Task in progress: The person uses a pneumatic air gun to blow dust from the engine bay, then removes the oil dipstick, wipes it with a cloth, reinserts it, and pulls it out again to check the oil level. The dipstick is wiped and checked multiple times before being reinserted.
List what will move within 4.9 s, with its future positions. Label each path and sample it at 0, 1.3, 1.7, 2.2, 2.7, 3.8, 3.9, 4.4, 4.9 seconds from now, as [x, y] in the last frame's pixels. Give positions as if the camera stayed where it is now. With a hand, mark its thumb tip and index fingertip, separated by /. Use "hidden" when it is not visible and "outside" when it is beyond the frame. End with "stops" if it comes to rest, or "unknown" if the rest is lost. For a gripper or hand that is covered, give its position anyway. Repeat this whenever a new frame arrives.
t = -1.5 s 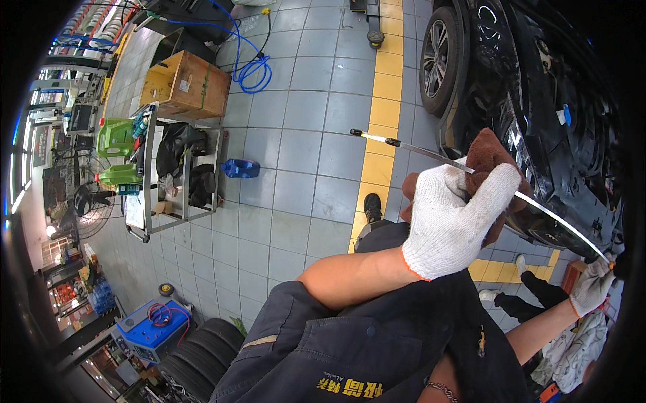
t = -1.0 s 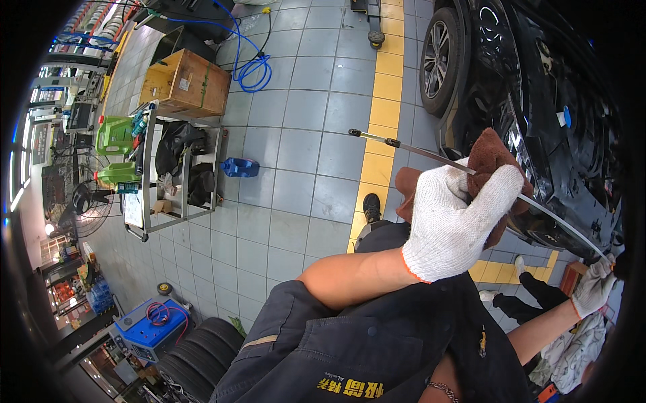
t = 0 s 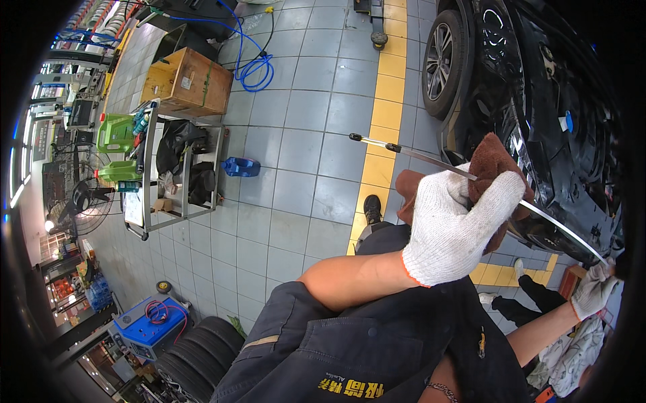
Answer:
oil dipstick with orange handle: [521, 201] [521, 200] [521, 200] [523, 205] [570, 261] [604, 210] [602, 203] [598, 196] [595, 192]
brown cloth: [490, 175] [486, 170] [485, 170] [502, 175] [593, 261] [568, 194] [566, 193] stops
left hand: [515, 183]/[518, 205] [510, 178]/[514, 200] [511, 178]/[515, 193] [528, 182]/[533, 198] [605, 244]/[598, 258] [575, 138]/[575, 142] [572, 136]/[572, 140] stops
right hand: [612, 278]/[614, 266] [613, 277]/[616, 264] [614, 277]/[617, 263] [609, 294]/[612, 281] [577, 343]/[582, 333] [622, 264]/[618, 267] [623, 249]/[620, 253] [618, 236]/[618, 236] [614, 223]/[616, 224]

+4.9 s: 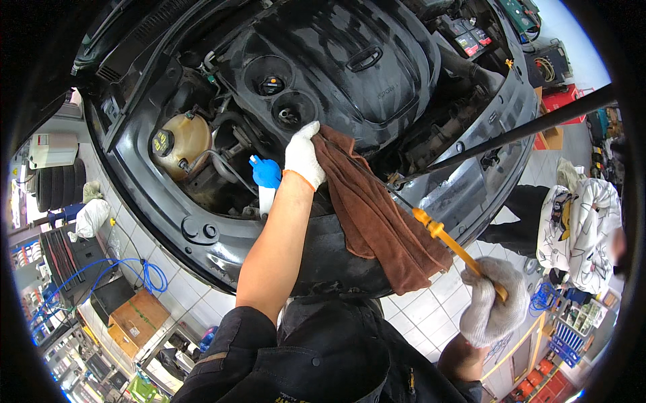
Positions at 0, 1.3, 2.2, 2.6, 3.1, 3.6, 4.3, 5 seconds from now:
oil dipstick with orange handle: [406, 205] [291, 112] hidden hidden hidden [509, 357] [503, 310] [527, 327]
brown cloth: [371, 214] [304, 284] [269, 281] [272, 282] [297, 293] [379, 347] [482, 361] [527, 325]
left hand: [315, 122]/[324, 124] [231, 255]/[244, 254] [232, 258]/[235, 255] [222, 257]/[240, 264] [221, 261]/[238, 261] [315, 353]/[338, 340] [480, 362]/[499, 346] [533, 300]/[541, 316]
right hand: [470, 276]/[482, 266] [299, 112]/[305, 114] [277, 102]/[277, 104] [277, 116]/[278, 116] [275, 126]/[294, 133] [556, 370]/[552, 365] [540, 364]/[537, 363] [523, 377]/[521, 378]

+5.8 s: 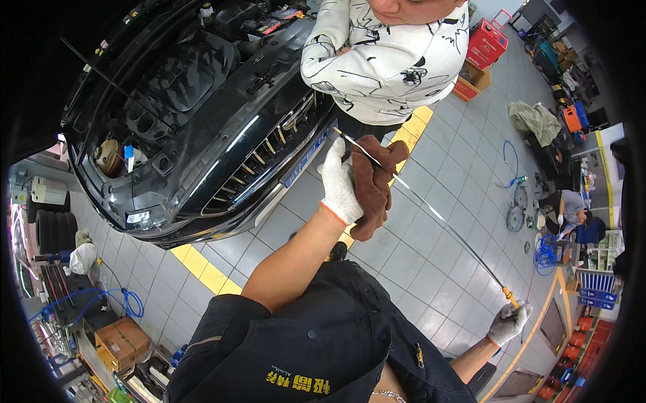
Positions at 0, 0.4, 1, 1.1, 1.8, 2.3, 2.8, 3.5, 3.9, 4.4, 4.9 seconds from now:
oil dipstick with orange handle: [436, 214] [433, 204] [261, 144] [221, 130] [167, 121] [163, 119] hidden hidden hidden hidden hidden
brown cloth: [372, 184] [374, 168] [209, 176] [186, 172] [186, 163] [183, 162] [137, 178] [190, 366] [208, 394] outside hidden
left hand: [340, 141]/[379, 155] [345, 127]/[377, 151] [155, 140]/[168, 131] [142, 130]/[150, 125] [165, 122]/[168, 121] [163, 122]/[167, 120] [119, 180]/[127, 172] [190, 383]/[189, 376] outside/[184, 402] outside [225, 304]/[227, 296]
right hand: [525, 306]/[520, 311] [522, 295]/[517, 302] [454, 169]/[447, 177] [404, 140]/[401, 147] [145, 110]/[153, 111] [142, 112]/[150, 105] [156, 121]/[163, 120] [172, 106]/[180, 103] [151, 116]/[157, 105] [157, 232]/[164, 214] [337, 346]/[339, 345]

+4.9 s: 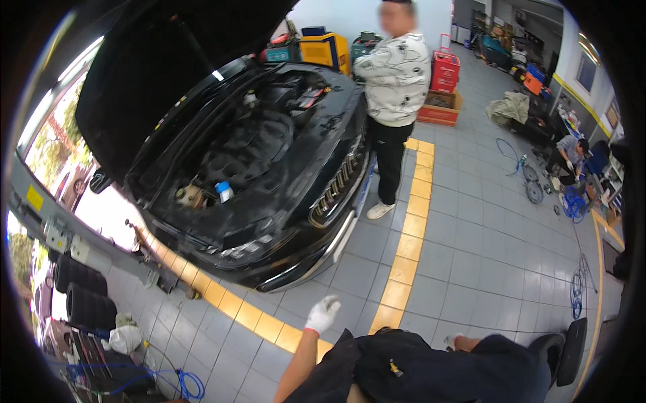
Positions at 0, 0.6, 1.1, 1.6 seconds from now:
left hand: [334, 308]/[333, 304] [354, 261]/[350, 265] [433, 127]/[430, 130] [412, 99]/[413, 105]
right hand: [441, 343]/[443, 344] [463, 285]/[463, 287] [493, 202]/[493, 205] [419, 97]/[417, 101]

